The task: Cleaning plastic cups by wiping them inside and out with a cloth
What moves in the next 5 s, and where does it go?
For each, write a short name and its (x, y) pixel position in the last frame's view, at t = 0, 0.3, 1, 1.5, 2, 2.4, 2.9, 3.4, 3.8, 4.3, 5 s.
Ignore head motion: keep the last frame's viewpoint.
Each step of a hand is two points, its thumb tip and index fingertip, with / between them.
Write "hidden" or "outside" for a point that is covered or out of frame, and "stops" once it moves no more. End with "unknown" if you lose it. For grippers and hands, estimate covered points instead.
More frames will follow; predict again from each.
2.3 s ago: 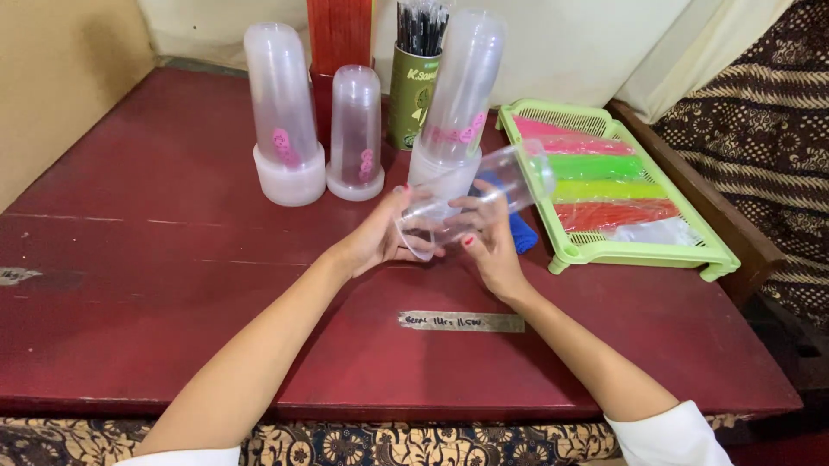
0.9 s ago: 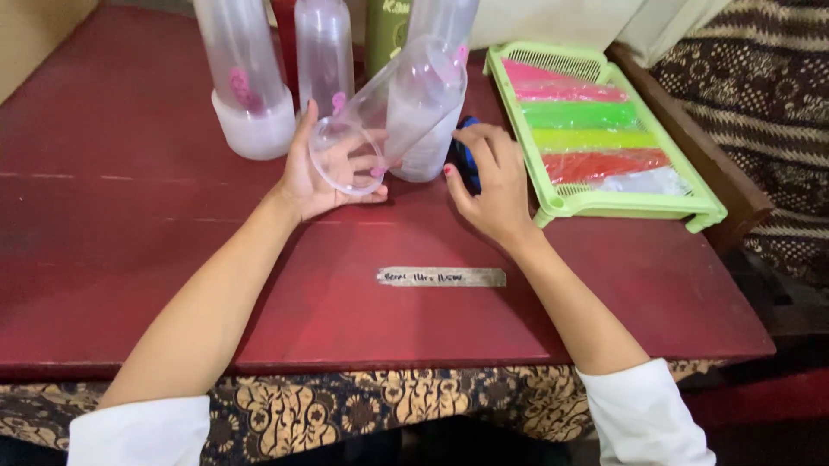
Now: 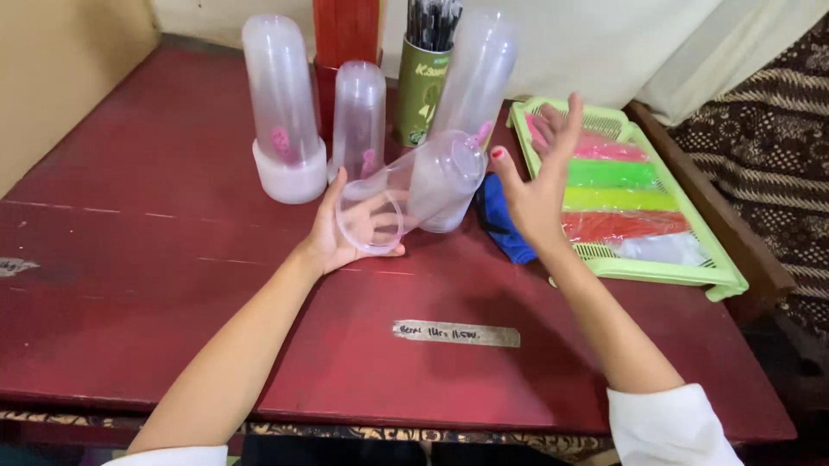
single clear plastic cup: (412, 192) (407, 186) (437, 190) (445, 193) (452, 194) (449, 192) (455, 210) (450, 202) (448, 205) (450, 198) (479, 218)
blue cloth with black trim: (503, 223) (503, 223) (503, 223) (478, 201) (527, 158) (426, 225) (524, 153) (463, 186) (454, 195) (520, 149) (444, 199)
tall leaning stack of clear cups: (464, 116) (466, 112) (448, 85) stops
left hand: (336, 168)/(407, 194) (334, 166)/(407, 191) (362, 183)/(406, 196) (386, 208)/(392, 196) (442, 267)/(394, 208) (426, 259)/(389, 209) (441, 272)/(402, 219) (428, 259)/(391, 202) (421, 260)/(391, 208) (427, 257)/(395, 203) (406, 236)/(411, 190)
right hand: (495, 149)/(580, 98) (431, 175)/(503, 103) (419, 141)/(487, 79) (465, 242)/(479, 205) (538, 192)/(558, 165) (436, 292)/(423, 273) (516, 219)/(542, 182) (465, 246)/(459, 213) (444, 260)/(456, 215) (513, 204)/(538, 163) (445, 278)/(443, 236)

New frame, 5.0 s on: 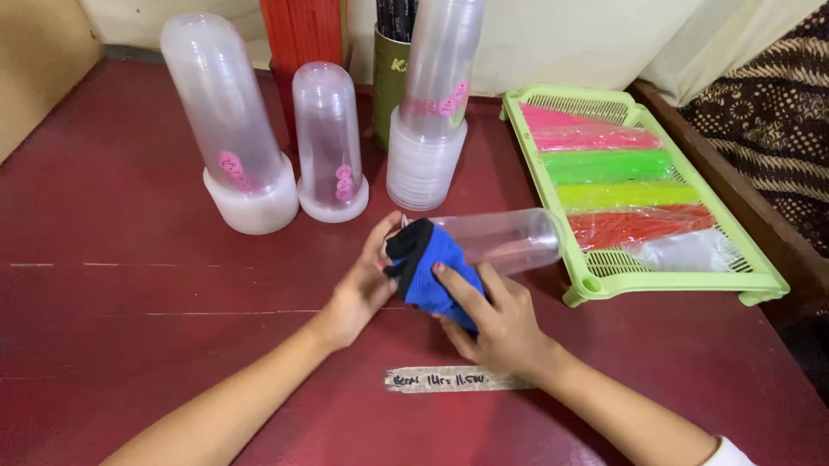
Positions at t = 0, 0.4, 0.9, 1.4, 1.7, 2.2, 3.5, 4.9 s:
single clear plastic cup: (479, 243) (458, 229) (441, 224) (467, 234) (446, 221) (442, 222) (443, 235) (461, 237)
blue cloth with black trim: (431, 269) (410, 298) (523, 195) (412, 298) (460, 235) (430, 264) (505, 208) (562, 189)
left hand: (393, 274)/(397, 212) (385, 230)/(409, 253) (414, 277)/(405, 223) (436, 323)/(401, 240) (428, 303)/(382, 234) (432, 307)/(385, 233) (424, 303)/(394, 235) (414, 262)/(381, 188)
right hand: (444, 316)/(437, 270) (438, 326)/(415, 306) (515, 238)/(538, 188) (434, 338)/(416, 298) (475, 271)/(461, 240) (445, 313)/(430, 268) (508, 249)/(516, 204) (564, 206)/(582, 172)

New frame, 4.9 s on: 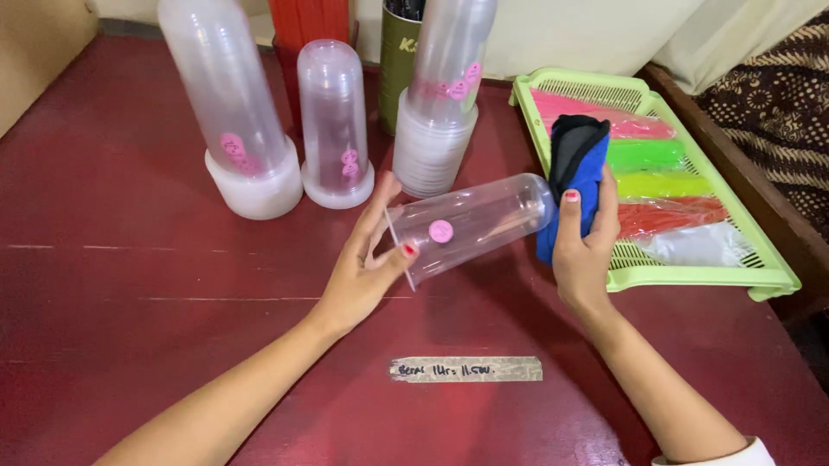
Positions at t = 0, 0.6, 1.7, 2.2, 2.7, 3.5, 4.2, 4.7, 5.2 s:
single clear plastic cup: (469, 227) (464, 233) (451, 201) (461, 220) (463, 220) (452, 228) (472, 221) (478, 218) (427, 196)
blue cloth with black trim: (575, 179) (579, 172) (440, 255) (467, 232) (540, 178) (517, 190) (432, 278) (442, 257) (420, 269)
left hand: (421, 251)/(387, 174) (394, 245)/(419, 219) (420, 267)/(397, 231) (445, 301)/(405, 241) (441, 297)/(411, 222) (442, 298)/(404, 219) (434, 300)/(402, 217) (375, 215)/(424, 221) (346, 211)/(396, 231)
right hand: (576, 196)/(596, 162) (568, 196)/(605, 151) (456, 292)/(443, 250) (476, 273)/(469, 223) (538, 211)/(551, 157) (519, 234)/(522, 177) (447, 318)/(435, 274) (459, 296)/(446, 255) (448, 302)/(420, 272)

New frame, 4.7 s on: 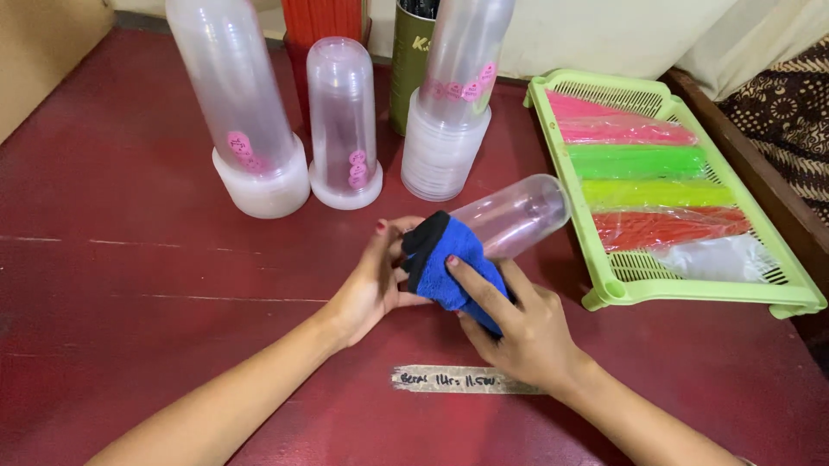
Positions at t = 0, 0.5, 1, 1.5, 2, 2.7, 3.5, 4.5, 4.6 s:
single clear plastic cup: (490, 227) (437, 201) (469, 212) (455, 192) (467, 227) (465, 264) (405, 274) (424, 400) (427, 392)
blue cloth with black trim: (451, 265) (427, 277) (430, 291) (446, 270) (452, 267) (536, 281) (476, 297) (491, 331) (496, 319)
left hand: (383, 221)/(433, 227) (354, 214)/(404, 236) (385, 256)/(389, 215) (376, 219)/(415, 212) (435, 310)/(397, 195) (469, 304)/(433, 219) (429, 318)/(412, 217) (454, 300)/(467, 279) (420, 267)/(416, 300)
right hand: (467, 306)/(455, 264) (455, 312)/(427, 280) (463, 319)/(430, 295) (470, 299)/(448, 278) (459, 311)/(453, 260) (547, 264)/(541, 231) (497, 316)/(478, 230) (482, 304)/(499, 323) (512, 301)/(493, 290)

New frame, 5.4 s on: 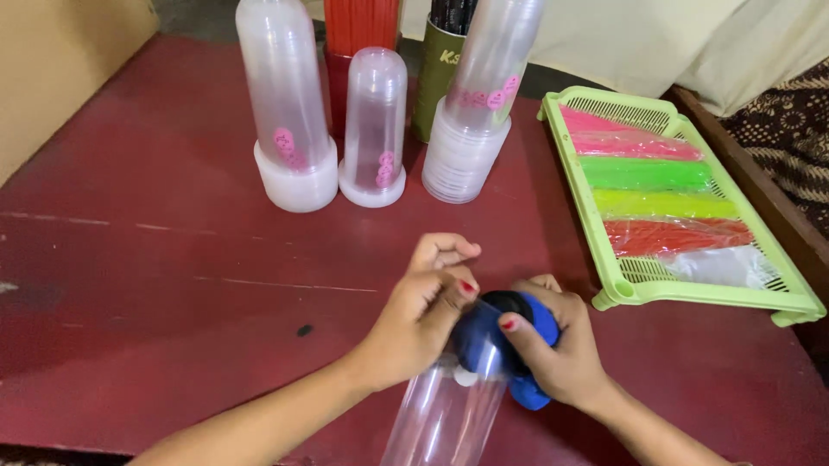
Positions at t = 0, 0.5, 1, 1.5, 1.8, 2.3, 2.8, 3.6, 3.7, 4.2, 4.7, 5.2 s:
single clear plastic cup: (447, 395) (446, 393) (433, 363) (436, 354) (445, 361) (445, 387) (436, 364) (448, 351) (467, 352) (470, 243) (477, 248) (470, 249)
blue cloth with black trim: (508, 339) (515, 332) (520, 313) (527, 298) (536, 313) (515, 333) (521, 311) (519, 303) (514, 295) (555, 259) (571, 245) (570, 248)
left hand: (470, 284)/(473, 303) (483, 297)/(471, 308) (449, 244)/(467, 252) (439, 254)/(453, 255) (463, 264)/(457, 271) (482, 297)/(467, 319) (456, 260)/(458, 255) (438, 248)/(476, 266) (439, 238)/(474, 271) (391, 203)/(407, 227) (429, 236)/(393, 203) (393, 233)/(393, 217)
right hand: (503, 315)/(524, 334) (504, 301)/(503, 310) (514, 284)/(509, 294) (532, 291)/(529, 268) (534, 295)/(532, 299) (492, 318)/(491, 306) (519, 294)/(518, 293) (549, 266)/(523, 273) (551, 274)/(531, 286) (598, 212)/(555, 220) (604, 266)/(600, 199) (524, 257)/(571, 234)

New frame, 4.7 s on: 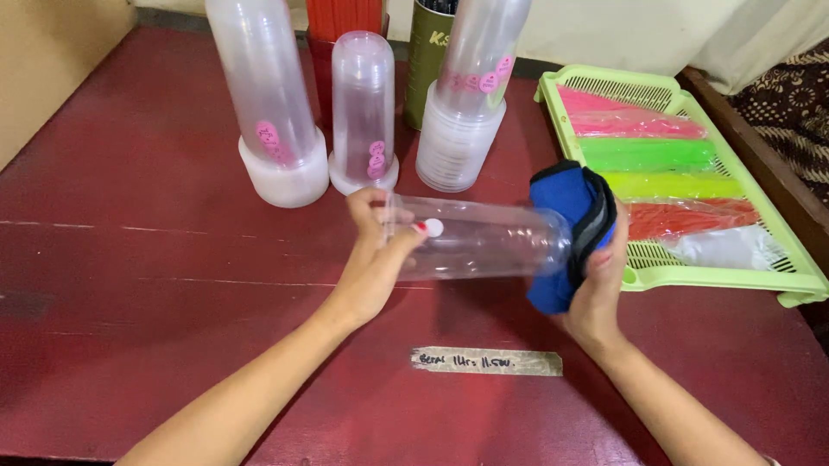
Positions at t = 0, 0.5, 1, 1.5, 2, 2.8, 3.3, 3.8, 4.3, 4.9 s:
single clear plastic cup: (475, 238) (467, 240) (444, 173) (448, 216) (461, 112) (371, 87) (399, 120) (409, 135) (411, 153) (409, 155)
blue cloth with black trim: (573, 233) (571, 235) (549, 214) (541, 227) stops
short stack of clear cups: (363, 114) (363, 114) (363, 114) (363, 114) (363, 114) (363, 114) (389, 157) (402, 161) stops
left hand: (424, 228)/(387, 194) (387, 226)/(387, 209) (310, 158)/(358, 148) (329, 155)/(425, 218) (311, 155)/(424, 180) (391, 228)/(371, 222) (408, 250)/(349, 166) (397, 239)/(353, 137) (411, 258)/(381, 156) (400, 234)/(377, 176)
right hand: (607, 255)/(602, 183) (524, 246)/(573, 220) (532, 222)/(555, 178) (432, 285)/(453, 137) (438, 218)/(396, 105) (340, 138)/(392, 82) (384, 180)/(416, 112) (398, 195)/(427, 113) (402, 208)/(426, 138) (402, 218)/(431, 151)

